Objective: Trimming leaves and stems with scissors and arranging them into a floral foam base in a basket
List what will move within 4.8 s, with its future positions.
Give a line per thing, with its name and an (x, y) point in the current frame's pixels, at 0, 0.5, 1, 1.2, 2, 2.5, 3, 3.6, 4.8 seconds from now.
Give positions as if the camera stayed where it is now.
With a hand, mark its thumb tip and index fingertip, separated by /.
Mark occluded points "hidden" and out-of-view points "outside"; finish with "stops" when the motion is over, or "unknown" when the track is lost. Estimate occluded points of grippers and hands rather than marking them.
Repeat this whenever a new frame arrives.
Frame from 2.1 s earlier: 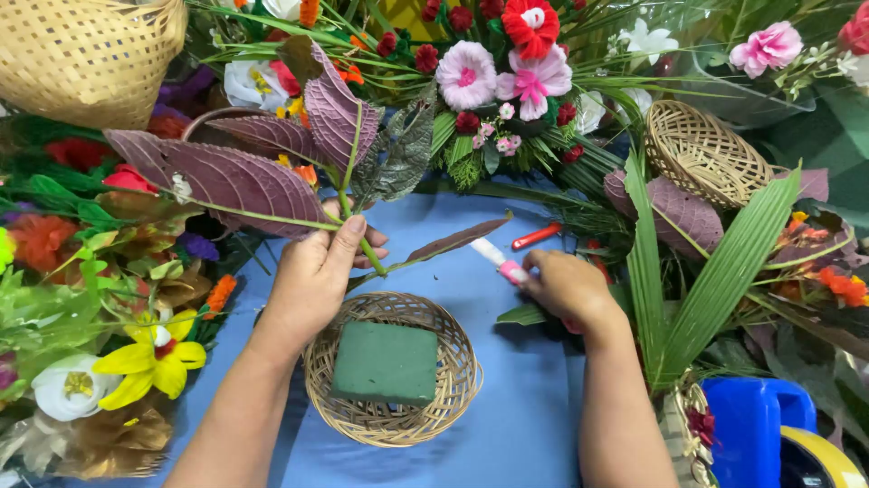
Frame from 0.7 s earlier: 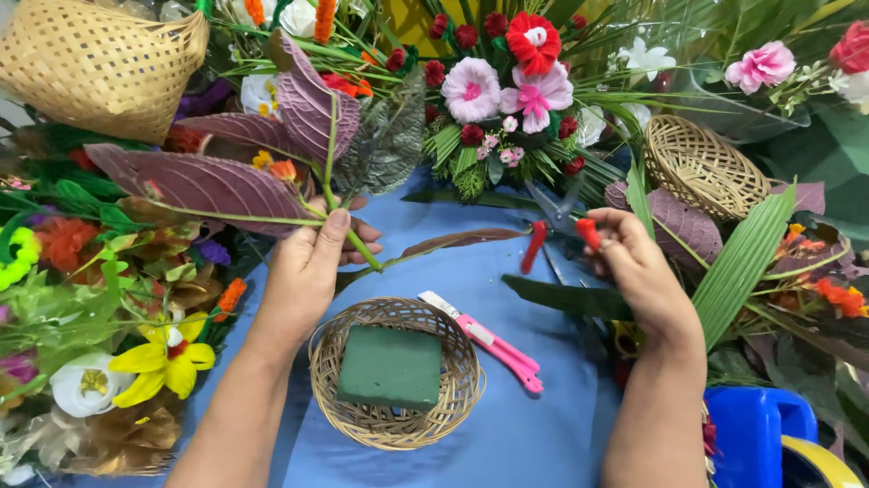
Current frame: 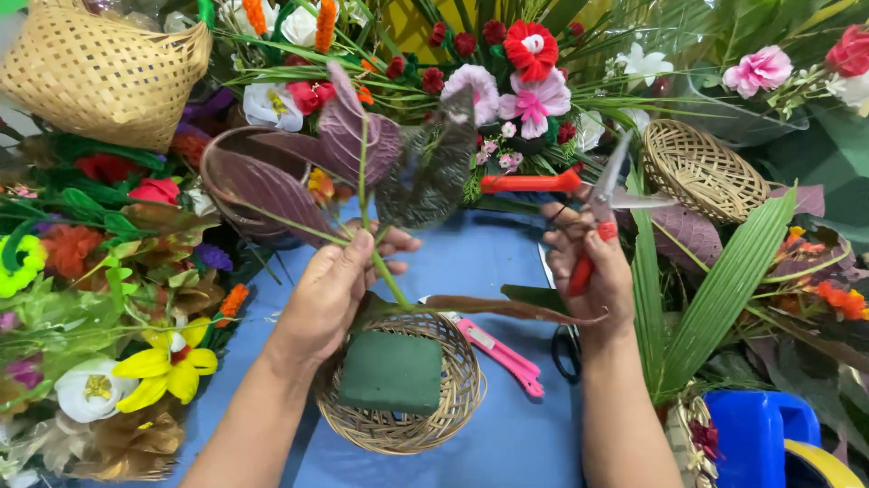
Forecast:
purple-leaved stem with orange flowers: (353, 197) (414, 217) (436, 235) (423, 234) (329, 197) (343, 198) (341, 227) (355, 227) (332, 205)
red-handled pruning shears: (597, 206) (530, 237) (536, 233) (543, 230) (531, 266) (474, 317) (480, 319) (480, 317) (510, 301)
left hand: (364, 232)/(400, 231) (414, 260)/(443, 252) (437, 272)/(460, 282) (416, 265)/(444, 263) (380, 231)/(355, 202) (395, 246)/(383, 231) (411, 254)/(405, 254) (426, 263)/(427, 267) (415, 265)/(418, 268)
right hand: (591, 234)/(586, 213) (517, 243)/(499, 217) (527, 247)/(512, 225) (534, 236)/(513, 204) (513, 291)/(501, 259) (465, 336)/(458, 318) (470, 340)/(460, 317) (466, 333)/(457, 327) (495, 319)/(487, 301)

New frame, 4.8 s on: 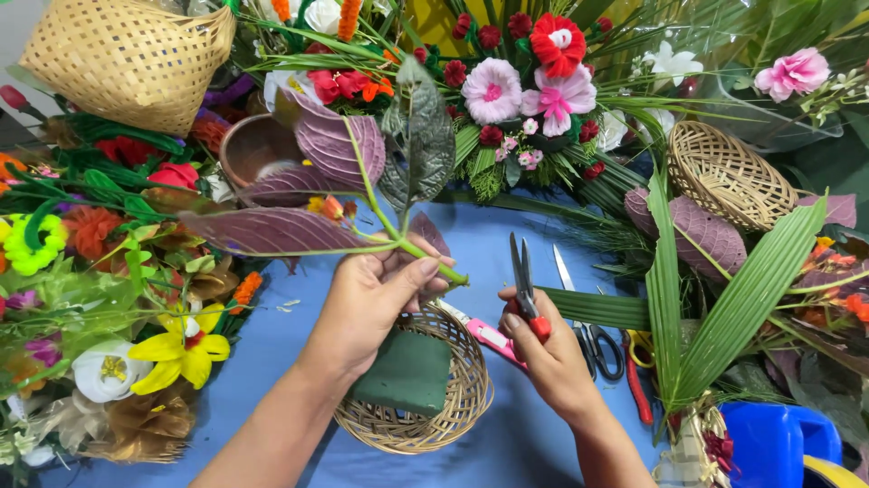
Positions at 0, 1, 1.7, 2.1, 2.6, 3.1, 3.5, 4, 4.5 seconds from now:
purple-leaved stem with orange flowers: (353, 197) (408, 219) (472, 273) (394, 285) (372, 269) (387, 262) (385, 260) (380, 252) (374, 242)
red-handled pruning shears: (527, 301) (514, 301) (537, 358) (555, 283) (501, 308) (486, 319) (485, 318) (482, 317) (488, 312)
left hand: (434, 261)/(436, 263) (421, 295)/(426, 303) (469, 334)/(483, 319) (472, 304)/(469, 306) (442, 279)/(435, 285) (437, 287)/(432, 283) (451, 269)/(450, 271) (445, 280)/(453, 290) (436, 295)/(426, 290)
right hand: (510, 319)/(502, 300) (497, 320)/(488, 303) (521, 313)/(541, 316) (525, 298)/(531, 273) (497, 321)/(488, 310) (478, 330)/(471, 324) (478, 328)/(470, 324) (475, 330)/(471, 328) (481, 325)/(481, 329)

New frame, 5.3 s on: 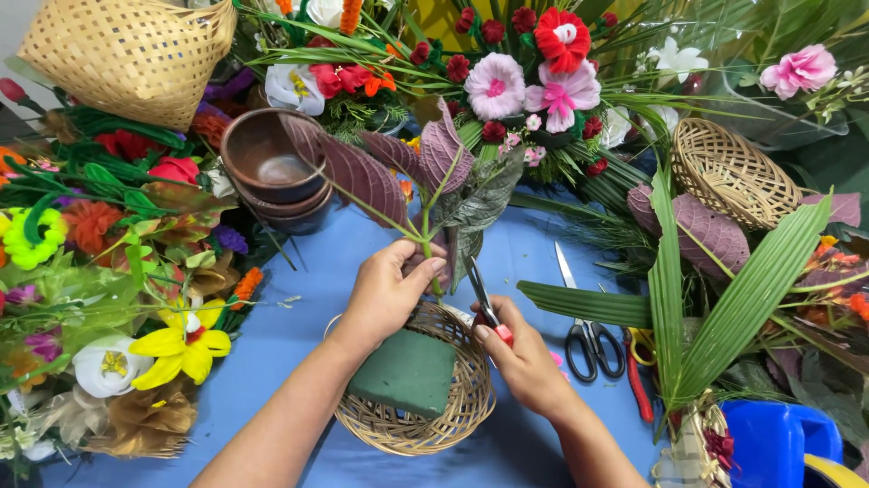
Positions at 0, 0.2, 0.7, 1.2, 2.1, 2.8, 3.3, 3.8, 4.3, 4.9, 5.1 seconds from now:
purple-leaved stem with orange flowers: (421, 197) (423, 193) (431, 193) (435, 197) (449, 230) (474, 278) (460, 271) (441, 232) (412, 215) (399, 242) (405, 235)
red-handled pruning shears: (489, 313) (488, 313) (494, 311) (498, 309) (499, 310) (591, 285) (590, 285) (586, 288) (515, 303) (483, 315) (480, 313)
left hand: (440, 264)/(443, 256) (440, 264)/(448, 252) (438, 265)/(450, 257) (444, 271)/(453, 250) (405, 247)/(412, 247) (407, 262)/(417, 253) (405, 266)/(413, 261) (408, 266)/(410, 251) (424, 268)/(436, 253) (423, 263)/(425, 262) (429, 271)/(430, 254)
right hand: (480, 329)/(474, 312) (480, 329)/(475, 310) (484, 327)/(480, 303) (488, 324)/(485, 300) (489, 325)/(488, 298) (550, 294)/(573, 275) (554, 292)/(569, 273) (549, 297)/(559, 275) (492, 324)/(490, 299) (472, 335)/(465, 311) (475, 333)/(464, 312)

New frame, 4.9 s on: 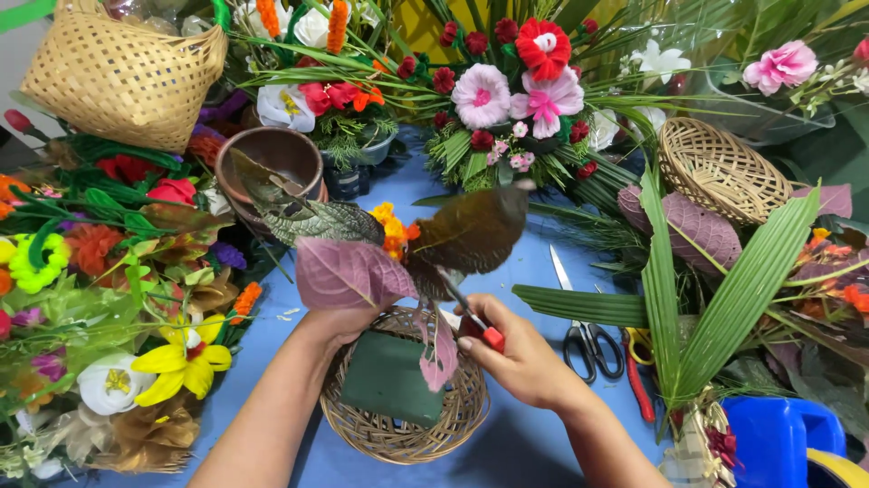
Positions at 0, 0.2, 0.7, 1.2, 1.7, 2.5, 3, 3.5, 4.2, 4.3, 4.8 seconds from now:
purple-leaved stem with orange flowers: (391, 251) (397, 244) (401, 260) (426, 257) (433, 248) (404, 205) (438, 245) (435, 267) (418, 199) (405, 190) (444, 212)
red-handled pruning shears: (475, 320) (470, 319) (466, 323) hidden hidden (462, 293) (465, 296) (462, 313) (479, 299) (464, 306) (463, 310)
left hand: (416, 271)/(418, 269) (421, 278)/(422, 261) (406, 293)/(412, 272) (401, 296)/(414, 276) (423, 282)/(415, 289) (419, 259)/(423, 255) (421, 267)/(428, 279) (430, 291)/(429, 276) (432, 262)/(439, 257) (424, 260)/(426, 256) (444, 277)/(436, 272)
right hand: (465, 340)/(458, 317) (467, 338)/(457, 318) (443, 328)/(444, 333) (446, 324)/(441, 289) (454, 307)/(448, 305) (458, 316)/(454, 295) (454, 316)/(452, 298) (454, 318)/(458, 303) (469, 307)/(474, 288) (463, 316)/(468, 288) (452, 313)/(459, 288)

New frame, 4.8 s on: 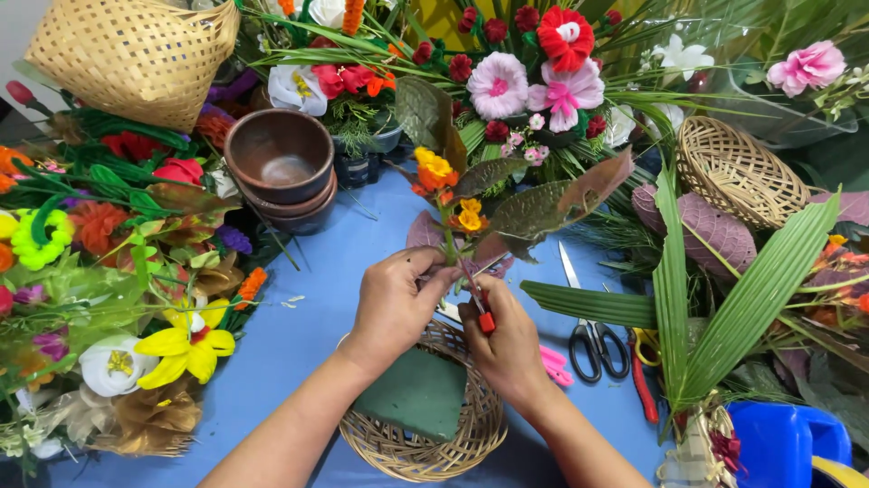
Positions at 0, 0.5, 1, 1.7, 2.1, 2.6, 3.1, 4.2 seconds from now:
purple-leaved stem with orange flowers: (459, 203) (438, 193) (421, 193) (344, 148) (355, 145) (352, 145) (352, 142) (400, 164)
red-handled pruning shears: (481, 305) (477, 299) (476, 293) (491, 296) (550, 260) (559, 259) stops
trimmed purple and dark green leaves: (494, 260) (494, 260) (494, 260) (494, 260) (494, 260) (471, 254) (421, 238) hidden
left hand: (456, 271)/(448, 264) (460, 273)/(458, 273) (452, 266)/(447, 269) (386, 216)/(391, 210) (396, 219)/(397, 214) (394, 217)/(395, 212) (393, 217)/(393, 211) (419, 239)/(420, 237)
right hand: (461, 307)/(470, 282) (465, 306)/(458, 285) (462, 306)/(463, 303) (473, 300)/(489, 278) (526, 271)/(556, 253) (498, 264)/(500, 257) (437, 240)/(435, 236) (565, 286)/(551, 259)

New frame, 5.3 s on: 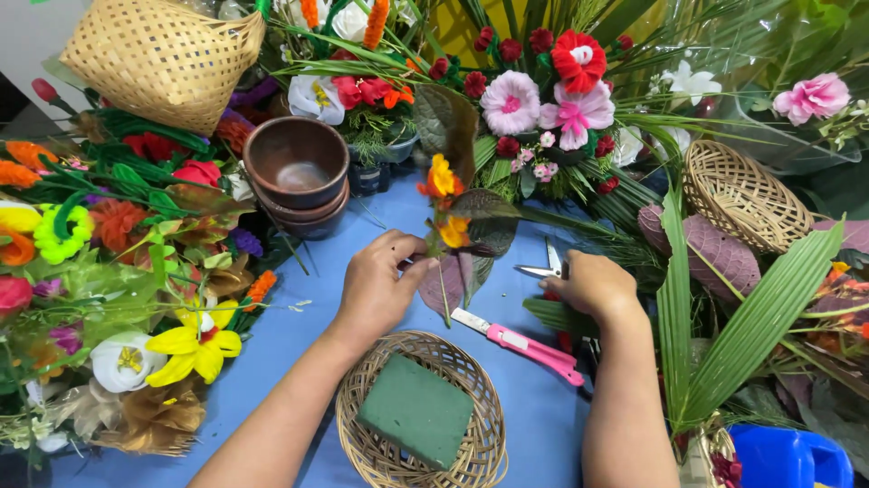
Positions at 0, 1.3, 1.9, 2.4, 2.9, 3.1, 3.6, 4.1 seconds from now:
purple-leaved stem with orange flowers: (445, 203) (413, 214) (416, 225) (392, 212) stops
green forked palm leaf: (732, 325) (730, 327) (714, 311) (687, 313) (683, 319) (683, 319) (683, 320) (606, 346)
left hand: (434, 262)/(429, 253) (397, 252)/(381, 240) (406, 284)/(390, 251) (391, 269)/(380, 250) (384, 261)/(379, 250) (386, 262)/(381, 244) (377, 257)/(375, 237) (379, 257)/(376, 246)
right hand: (542, 283)/(563, 281) (779, 264)/(805, 264) (756, 276)/(812, 242) (742, 262)/(761, 238) (831, 264)/(824, 256) (865, 271)/(861, 270) (754, 272)/(759, 266) (664, 292)/(660, 279)

